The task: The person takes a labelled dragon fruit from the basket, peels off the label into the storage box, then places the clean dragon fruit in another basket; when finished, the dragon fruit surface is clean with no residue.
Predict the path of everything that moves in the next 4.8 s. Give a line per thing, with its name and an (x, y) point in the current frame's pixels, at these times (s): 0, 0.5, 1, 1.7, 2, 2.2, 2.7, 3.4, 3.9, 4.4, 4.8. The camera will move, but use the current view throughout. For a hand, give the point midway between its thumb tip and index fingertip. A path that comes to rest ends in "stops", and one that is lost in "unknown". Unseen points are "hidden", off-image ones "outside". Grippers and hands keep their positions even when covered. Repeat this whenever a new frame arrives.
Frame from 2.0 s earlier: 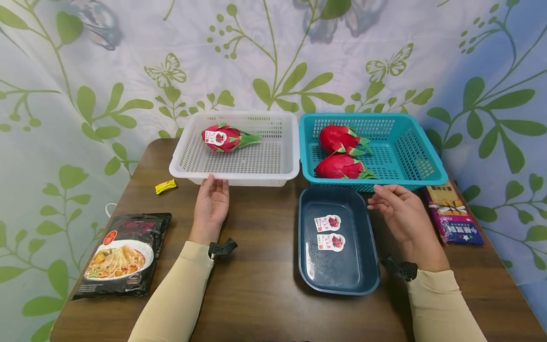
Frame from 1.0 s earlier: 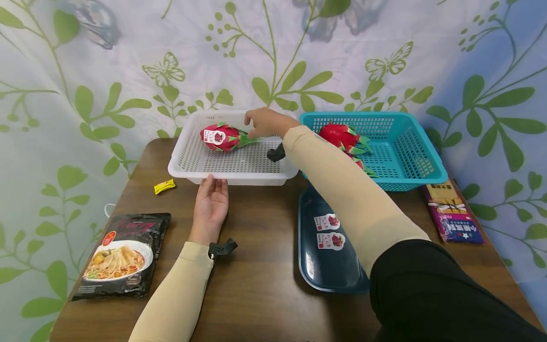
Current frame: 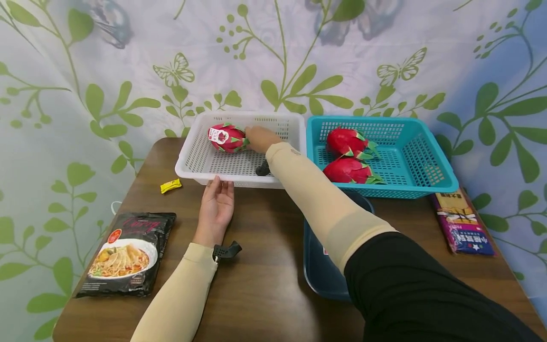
red dragon fruit: (228, 138) (229, 136) (230, 137) (235, 126) (234, 152) (239, 174) (254, 214) (252, 224) (258, 220) stops
white and red fruit label: (218, 136) (216, 131) (217, 134) (222, 113) (219, 140) (224, 163) (238, 206) (237, 219) (244, 213) (257, 219) (266, 261)
left hand: (220, 174) (219, 176) (219, 176) (219, 178) (219, 176) (219, 174) (219, 177) (219, 180) (255, 216) (268, 222) (268, 222)
right hand: (250, 142) (246, 136) (245, 136) (257, 120) (264, 142) (272, 163) (282, 202) (277, 214) (285, 209) (270, 213) (275, 250)

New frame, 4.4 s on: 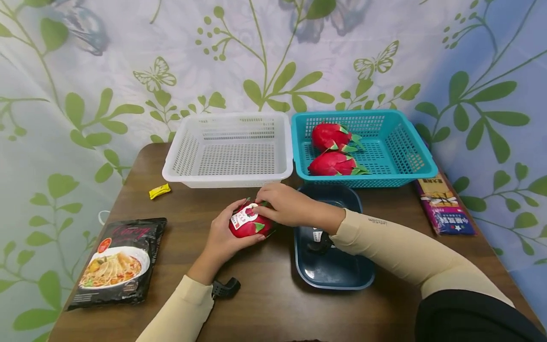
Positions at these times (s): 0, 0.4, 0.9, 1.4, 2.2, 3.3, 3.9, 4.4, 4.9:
red dragon fruit: (251, 221) (249, 219) (254, 218) (254, 217) (254, 218) (256, 220) (238, 208) (316, 164) (377, 147)
white and red fruit label: (244, 216) (254, 255) (325, 236) (324, 261) stops
left hand: (257, 219) (257, 219) (258, 217) (258, 218) (257, 218) (257, 222) (239, 209) (318, 164) (384, 148)
right hand: (258, 210) (263, 244) (339, 234) (337, 258) (354, 211) (386, 178) stops

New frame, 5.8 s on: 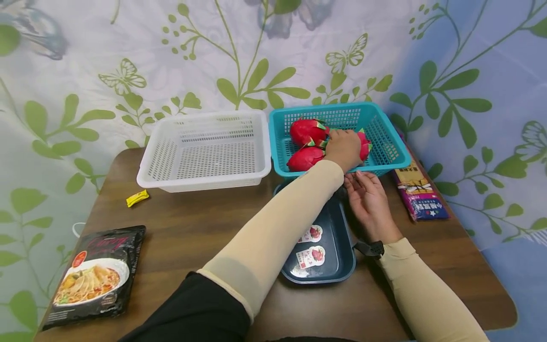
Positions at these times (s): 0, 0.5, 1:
left hand: (361, 148) (339, 135) (251, 179)

